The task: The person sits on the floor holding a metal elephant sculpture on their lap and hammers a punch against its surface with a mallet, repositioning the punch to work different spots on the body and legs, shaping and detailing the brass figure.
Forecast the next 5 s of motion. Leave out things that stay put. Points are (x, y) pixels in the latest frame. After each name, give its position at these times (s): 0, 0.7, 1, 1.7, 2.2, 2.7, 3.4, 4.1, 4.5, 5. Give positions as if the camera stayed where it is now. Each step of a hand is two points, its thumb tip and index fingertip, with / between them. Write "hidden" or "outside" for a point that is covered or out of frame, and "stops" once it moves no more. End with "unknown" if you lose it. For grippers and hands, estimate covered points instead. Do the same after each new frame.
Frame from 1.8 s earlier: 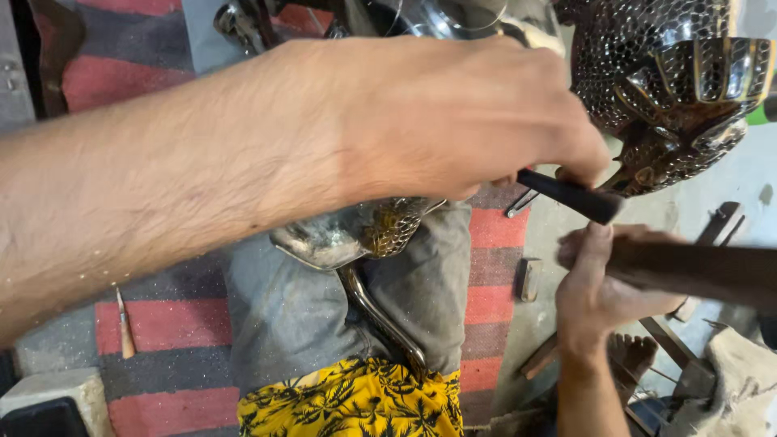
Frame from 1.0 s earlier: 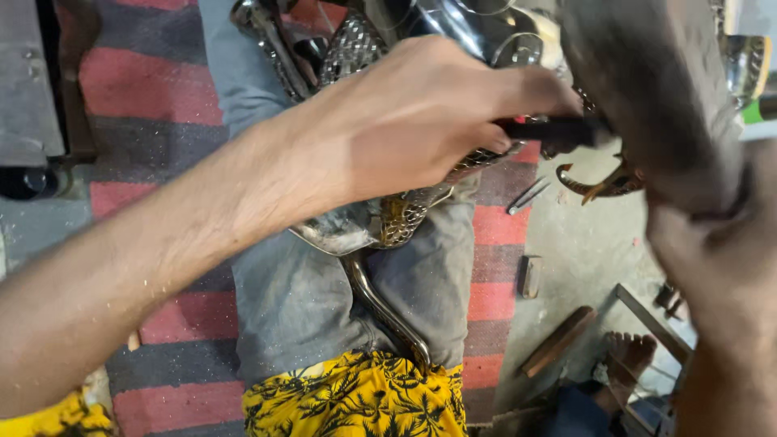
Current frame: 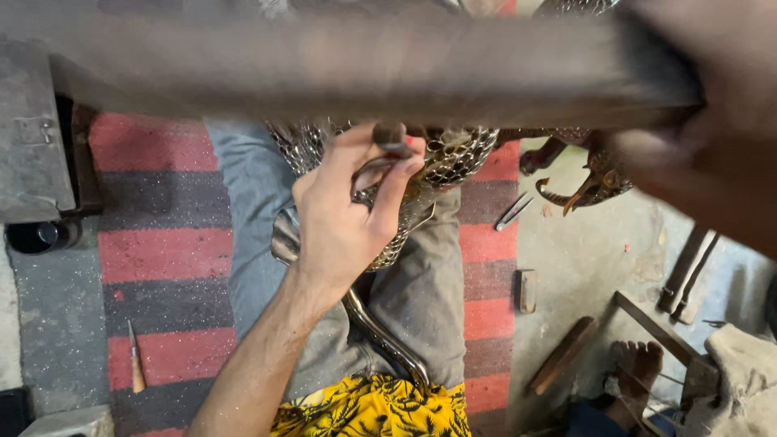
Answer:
dark steel punch: (388, 140) (479, 147) (487, 151) (510, 200) (492, 229) (548, 245) (503, 179) (492, 182) (459, 163) (466, 161)
flat dark wooden mallet stick: (376, 73) (667, 141) (719, 194) (654, 250) (650, 321) (637, 257) (652, 205) (584, 156) (708, 142) (453, 154)
left hand: (406, 163)/(390, 133) (448, 179)/(477, 125) (454, 175)/(487, 126) (436, 170)/(518, 171) (460, 197)/(471, 200) (478, 207)/(524, 198) (445, 171)/(504, 156) (446, 192)/(489, 164) (427, 181)/(439, 157) (408, 173)/(401, 142)
right hand: (592, 135)/(596, 74) (589, 204)/(603, 200) (661, 185)/(649, 200) (568, 222)/(600, 224) (548, 235)/(547, 242) (508, 239)/(518, 251) (568, 225)/(608, 215) (606, 200)/(628, 211) (618, 194)/(626, 166) (608, 188)/(620, 152)

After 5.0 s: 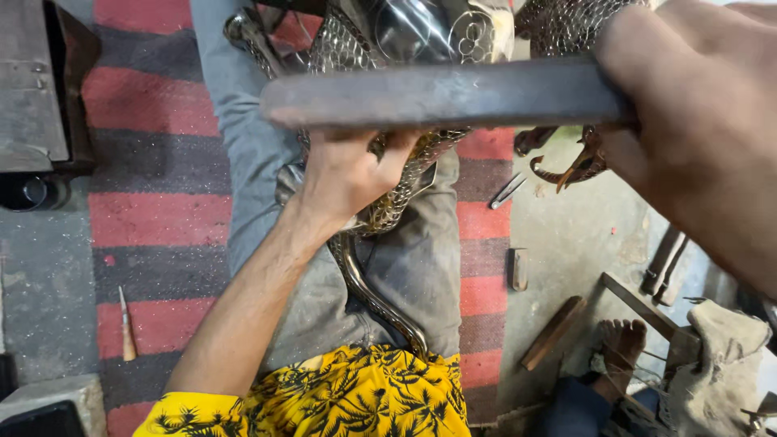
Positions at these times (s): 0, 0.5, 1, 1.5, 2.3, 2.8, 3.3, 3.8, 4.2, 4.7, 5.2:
shiny metal elephant sculpture, partly patterned: (395, 61) (395, 61) (395, 61) (395, 61) (395, 61) (395, 61) (392, 70) (397, 43) outside outside (441, 10)
dark steel punch: (473, 106) (480, 103) (483, 119) (499, 159) (488, 186) (258, 124) (234, 143) (129, 262) (181, 140) (241, 75) (221, 89)
flat dark wooden mallet stick: (461, 97) (680, 88) (681, 146) (645, 211) (529, 196) (460, 190) stops
left hand: (413, 125)/(409, 88) (450, 123)/(467, 84) (450, 133)/(481, 100) (450, 144)/(507, 145) (451, 145)/(491, 163) (259, 115)/(270, 112) (210, 139)/(248, 128) (104, 282)/(164, 236) (154, 149)/(204, 116) (214, 70)/(262, 57) (201, 97)/(242, 89)
right hand: (611, 129)/(625, 88) (613, 158)/(635, 118) (605, 154)/(623, 157) (543, 180)/(560, 185) (485, 205)/(503, 202) (463, 204)/(473, 201) (451, 43)/(414, 37) (487, 20)/(435, 12) outside outside (585, 6)/outside

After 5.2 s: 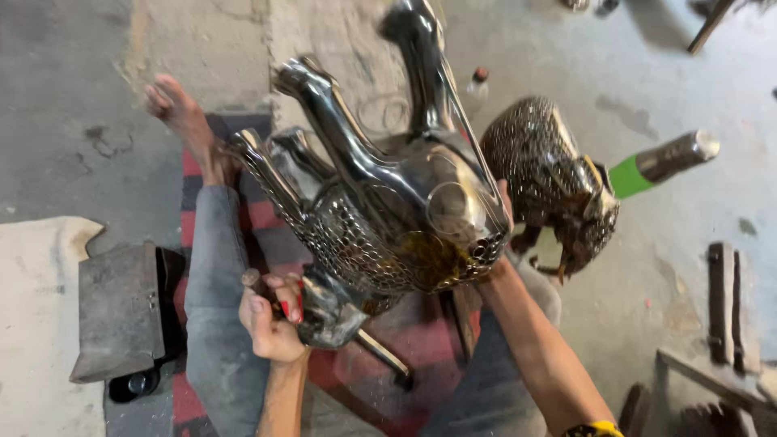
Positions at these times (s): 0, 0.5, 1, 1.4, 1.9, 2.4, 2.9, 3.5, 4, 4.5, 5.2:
shiny metal elephant sculpture, partly patterned: (395, 218) (408, 219) (419, 223) (494, 214) stops
dark steel punch: (265, 293) (325, 297) (332, 328) (320, 296) (475, 155) (468, 93) (529, 155) (564, 170) (562, 162) (547, 159) (544, 169)
flat dark wooden mallet stick: (459, 322) (459, 322) (459, 322) (505, 320) (502, 311) (499, 302) (550, 261) (642, 206) (648, 130) (613, 146) (552, 142)
left hand: (252, 303)/(278, 287) (318, 299)/(329, 286) (340, 326)/(338, 309) (326, 303)/(323, 284) (482, 193)/(484, 136) (468, 140)/(472, 71) (510, 192)/(526, 127) (529, 198)/(570, 148) (522, 189)/(569, 141) (524, 195)/(542, 143) (524, 200)/(536, 144)
right hand: (499, 175)/(448, 160) (524, 201)/(469, 188) (490, 279)/(490, 247) (485, 312)/(485, 296) (454, 326)/(455, 301) (500, 341)/(503, 300) (545, 312)/(547, 284) (586, 249)/(600, 229) (586, 192)/(598, 200) (596, 188)/(605, 170) (595, 206)/(602, 199)

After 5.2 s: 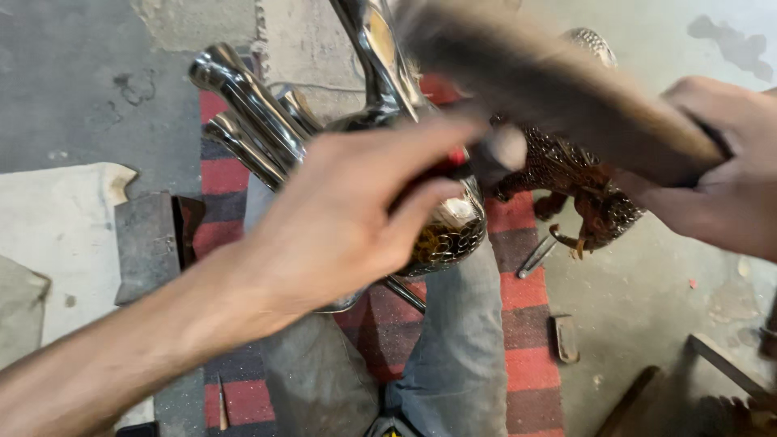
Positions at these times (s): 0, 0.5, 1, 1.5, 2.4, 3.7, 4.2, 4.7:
dark steel punch: (486, 155) (503, 253) (518, 293) (508, 296) (486, 312) (533, 228) (540, 274) (522, 221)
flat dark wooden mallet stick: (565, 97) (660, 269) (689, 342) (700, 371) (707, 375) (611, 243) (646, 311) (626, 182)
left hand: (461, 192)/(476, 124) (405, 243)/(504, 231) (451, 262)/(521, 252) (454, 266)/(523, 264) (443, 276)/(509, 277) (448, 235)/(539, 224) (446, 242)/(544, 258) (451, 228)/(523, 189)
right hand: (618, 178)/(630, 168) (566, 274)/(597, 272) (591, 279)/(635, 286) (574, 277)/(605, 305) (580, 278)/(611, 286) (522, 298)/(537, 269) (577, 272)/(605, 277) (589, 247)/(602, 223)

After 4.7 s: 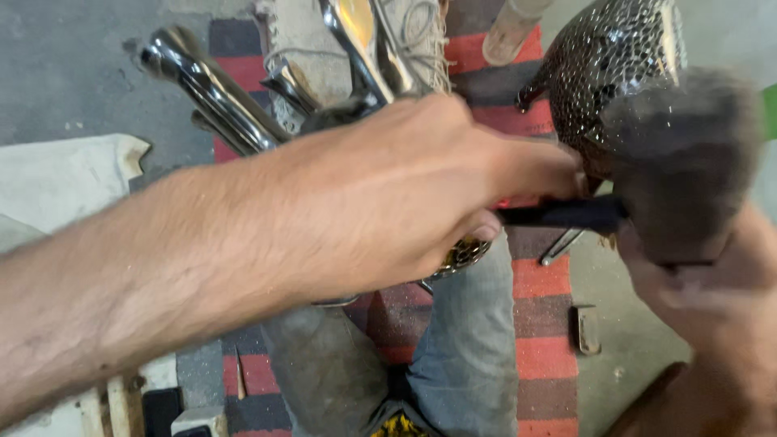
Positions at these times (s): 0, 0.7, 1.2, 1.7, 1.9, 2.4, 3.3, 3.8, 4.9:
dark steel punch: (561, 215) (450, 166) (564, 199) (574, 227) (573, 231) (557, 271) (540, 185) (536, 179) (486, 178)
flat dark wooden mallet stick: (686, 164) (670, 55) (705, 235) (706, 231) (703, 236) (695, 310) (720, 195) (753, 135) (602, 81)
left hand: (473, 220)/(563, 176) (442, 218)/(440, 141) (508, 228)/(583, 165) (497, 225)/(592, 191) (487, 217)/(609, 203) (484, 231)/(591, 255) (494, 223)/(542, 147) (492, 215)/(537, 147) (470, 224)/(471, 161)
right hand: (631, 239)/(650, 211) (644, 153)/(645, 120) (617, 266)/(655, 234) (621, 250)/(637, 242) (612, 247)/(628, 251) (571, 263)/(584, 274) (637, 222)/(639, 207) (649, 160)/(647, 143) (641, 153)/(625, 143)

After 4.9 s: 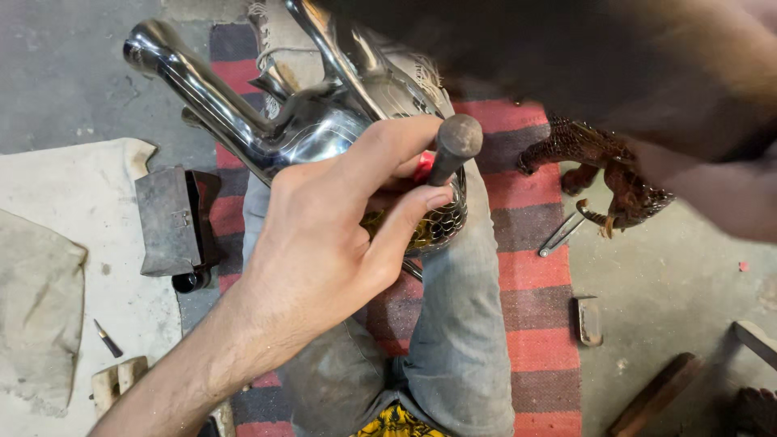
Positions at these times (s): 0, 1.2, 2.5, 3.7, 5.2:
dark steel punch: (449, 152) (534, 239) (520, 194) (401, 156) (478, 180)
flat dark wooden mallet stick: (583, 61) (710, 271) (708, 233) (602, 36) (583, 122)
left hand: (436, 199)/(433, 135) (474, 219)/(561, 219) (453, 204)/(534, 170) (402, 204)/(379, 149) (442, 203)/(496, 141)
right hand: (625, 132)/(608, 122) (563, 254)/(576, 261) (603, 232)/(618, 242) (647, 125)/(659, 83) (628, 185)/(668, 178)

